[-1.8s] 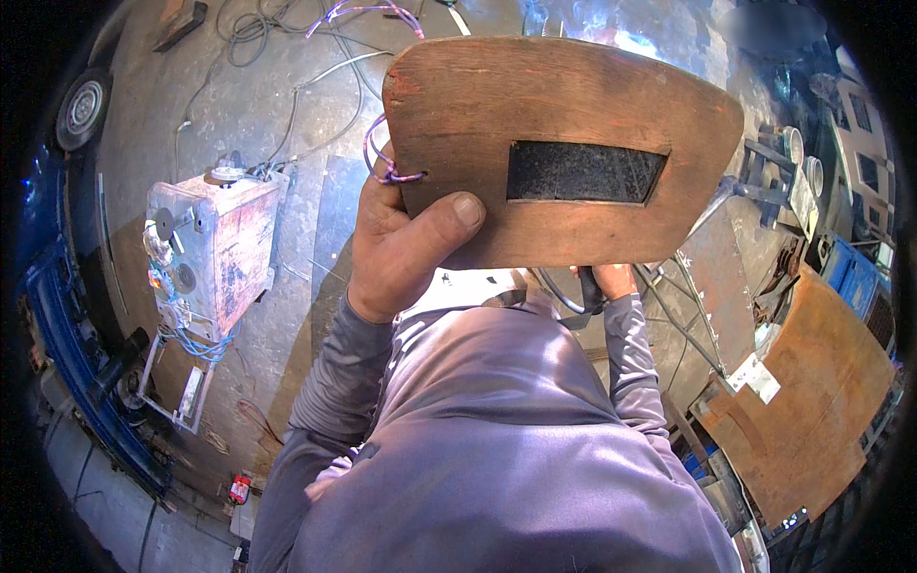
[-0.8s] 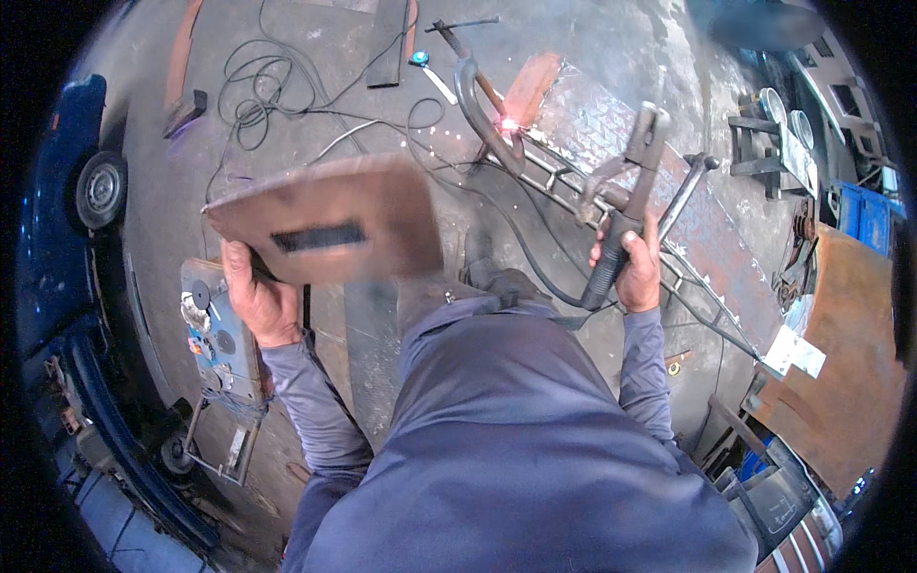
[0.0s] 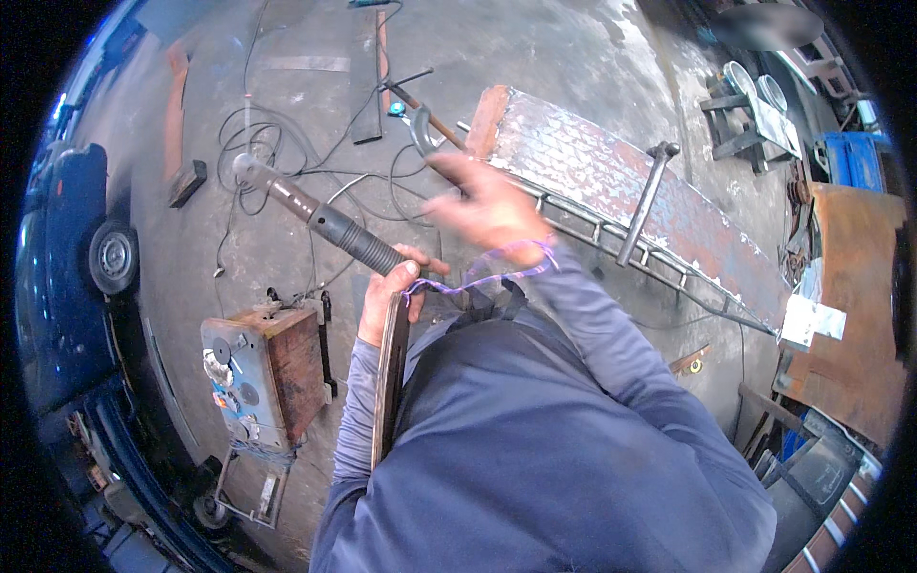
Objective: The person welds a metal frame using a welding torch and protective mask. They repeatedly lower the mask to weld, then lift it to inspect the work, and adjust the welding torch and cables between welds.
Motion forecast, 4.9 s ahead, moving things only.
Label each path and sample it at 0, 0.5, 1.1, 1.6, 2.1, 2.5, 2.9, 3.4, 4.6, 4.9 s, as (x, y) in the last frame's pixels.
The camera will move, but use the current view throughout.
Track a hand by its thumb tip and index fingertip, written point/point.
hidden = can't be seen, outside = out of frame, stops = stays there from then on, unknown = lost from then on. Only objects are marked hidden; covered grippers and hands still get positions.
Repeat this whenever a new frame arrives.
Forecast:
brown handheld welding shield: (388, 375) (412, 269) (451, 254) (459, 254) (462, 251) (461, 250) (468, 253) (449, 271) (447, 283) (439, 282)
welding electrode holder with cable: (322, 219) (355, 154) (361, 135) (359, 144) (355, 146) (352, 148) (366, 138) (361, 169) (357, 176) (359, 185)
ball-peen hammer: (646, 201) (661, 198) (554, 123) (509, 118) (512, 153) (512, 146) (518, 142) (516, 147) (637, 202) (633, 190)
left hand: (410, 265)/(426, 257) (411, 176)/(420, 168) (427, 152)/(436, 146) (427, 156)/(442, 152) (423, 155)/(441, 151) (423, 158)/(439, 155) (439, 159)/(454, 155) (418, 176)/(439, 171) (415, 191)/(434, 187) (409, 195)/(430, 187)
right hand: (436, 203)/(439, 160) (651, 204)/(668, 200) (566, 152)/(572, 122) (533, 145)/(526, 116) (534, 169)/(528, 145) (534, 164)/(532, 142) (538, 163)/(538, 139) (536, 167)/(539, 144) (636, 212)/(634, 204) (644, 210)/(650, 193)

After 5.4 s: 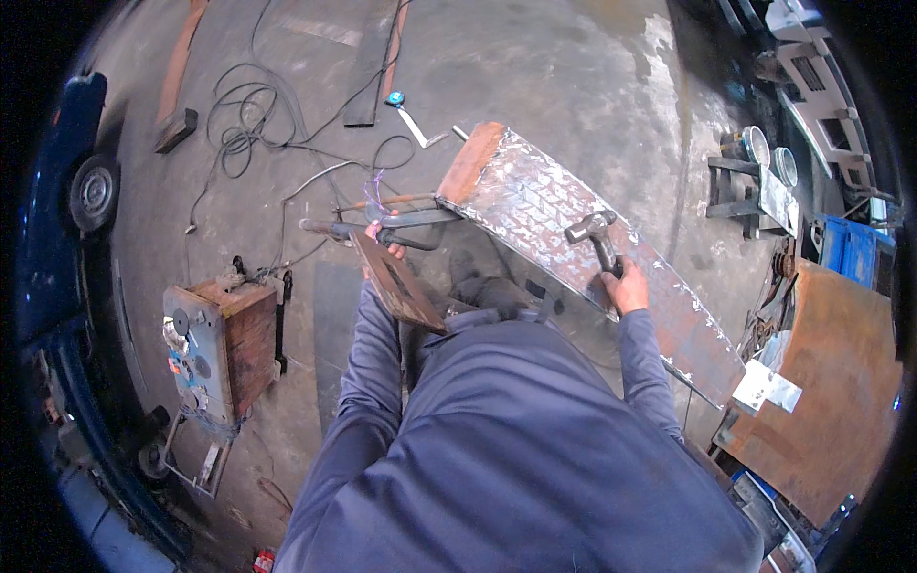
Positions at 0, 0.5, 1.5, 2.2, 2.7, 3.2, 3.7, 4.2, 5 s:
brown handheld welding shield: (398, 284) (437, 258) (397, 287) (399, 293) (395, 281) (389, 271) (394, 296) (375, 328) (369, 356)
welding electrode holder with cable: (348, 231) (363, 221) (375, 217) (384, 224) (375, 214) (366, 205) (357, 233) (365, 243) (386, 272)
large metal C-clamp: (405, 216) (405, 216) (354, 178) (380, 186) (393, 191) (386, 193) (393, 240) (438, 285) (483, 306)
left hand: (374, 226)/(395, 216) (396, 216)/(413, 212) (390, 227)/(406, 221) (399, 237)/(410, 231) (392, 230)/(401, 226) (391, 214)/(404, 215) (381, 248)/(390, 253) (383, 272)/(387, 280) (390, 311)/(394, 308)
right hand: (606, 275)/(621, 257) (594, 262)/(602, 235) (369, 173)/(375, 170) (359, 201)/(365, 197) (354, 190)/(361, 181) (383, 172)/(385, 172) (400, 247)/(413, 244) (450, 281)/(447, 290) (497, 324)/(495, 324)

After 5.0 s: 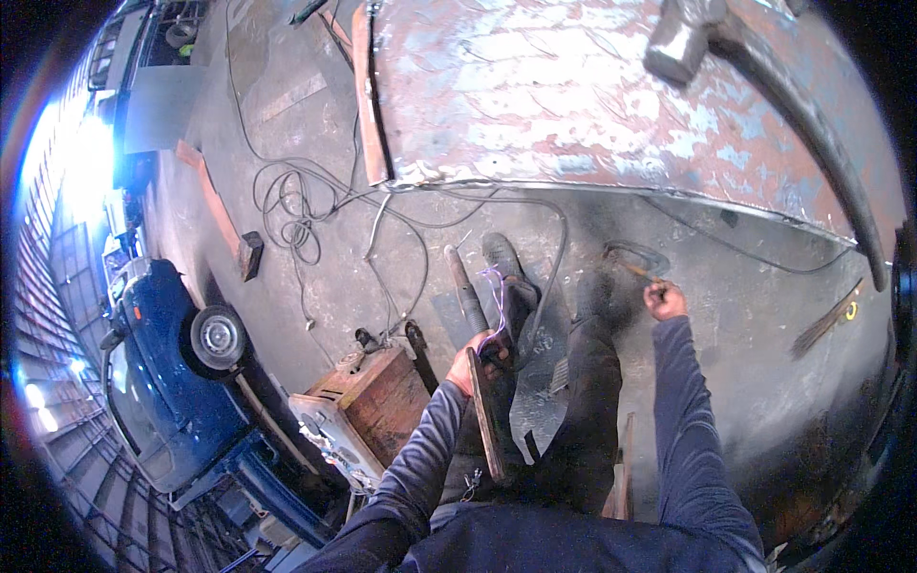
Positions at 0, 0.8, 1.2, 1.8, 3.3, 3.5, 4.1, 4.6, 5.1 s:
brown handheld welding shield: (486, 415) (537, 433) (542, 449) (459, 467) (517, 487) (508, 505) (506, 547) (435, 519) (351, 391)
welding electrode holder with cable: (467, 297) (478, 314) (427, 338) (309, 376) (307, 476) (299, 483) (223, 482) hidden hidden
large metal C-clamp: (635, 262) (645, 291) stops
left hand: (494, 346)/(501, 337) (514, 346)/(520, 356) (495, 366)/(506, 364) (403, 369)/(422, 379) (353, 419)/(391, 402) (349, 435)/(386, 430) (378, 481)/(401, 444) (312, 401)/(335, 399) (295, 328)/(311, 331)
right hand: (662, 279)/(659, 280) (602, 357)/(597, 352) (554, 401)/(550, 399) (493, 450)/(509, 430) (417, 487)/(416, 446) (414, 498)/(410, 459) (306, 504)/(318, 443) (326, 528)/(333, 459) unknown

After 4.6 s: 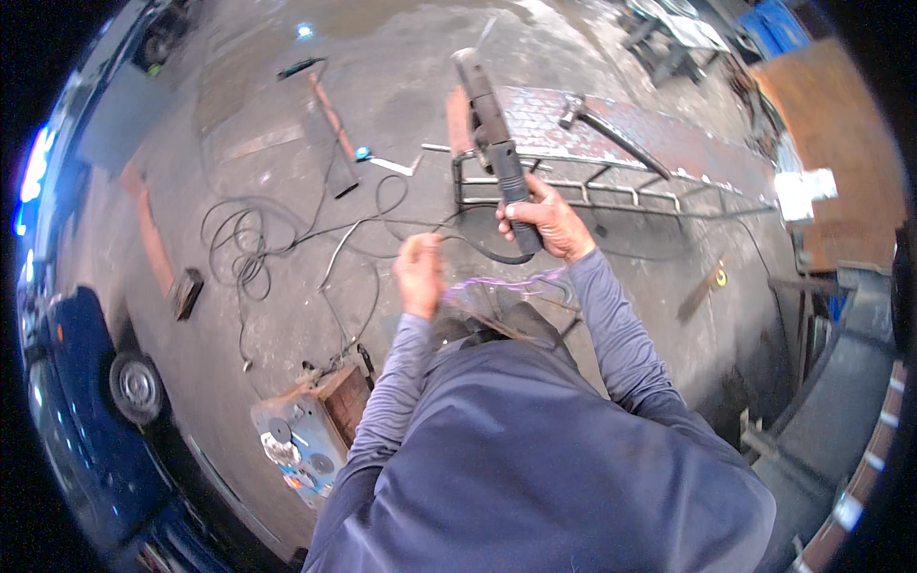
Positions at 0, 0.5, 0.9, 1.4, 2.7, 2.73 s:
brown handheld welding shield: (502, 329) (364, 339) (430, 370) (433, 441) (325, 449) (325, 448)
welding electrode holder with cable: (502, 155) (704, 154) (696, 125) (684, 127) (675, 147) (675, 147)
left hand: (430, 238)/(440, 242) (324, 280)/(333, 287) (385, 345)/(388, 355) (408, 459)/(417, 453) (347, 470)/(339, 473) (347, 470)/(339, 473)
right hand: (510, 210)/(505, 192) (697, 184)/(702, 178) (697, 158)/(703, 150) (683, 151)/(689, 146) (579, 317)/(578, 315) (583, 319)/(582, 316)

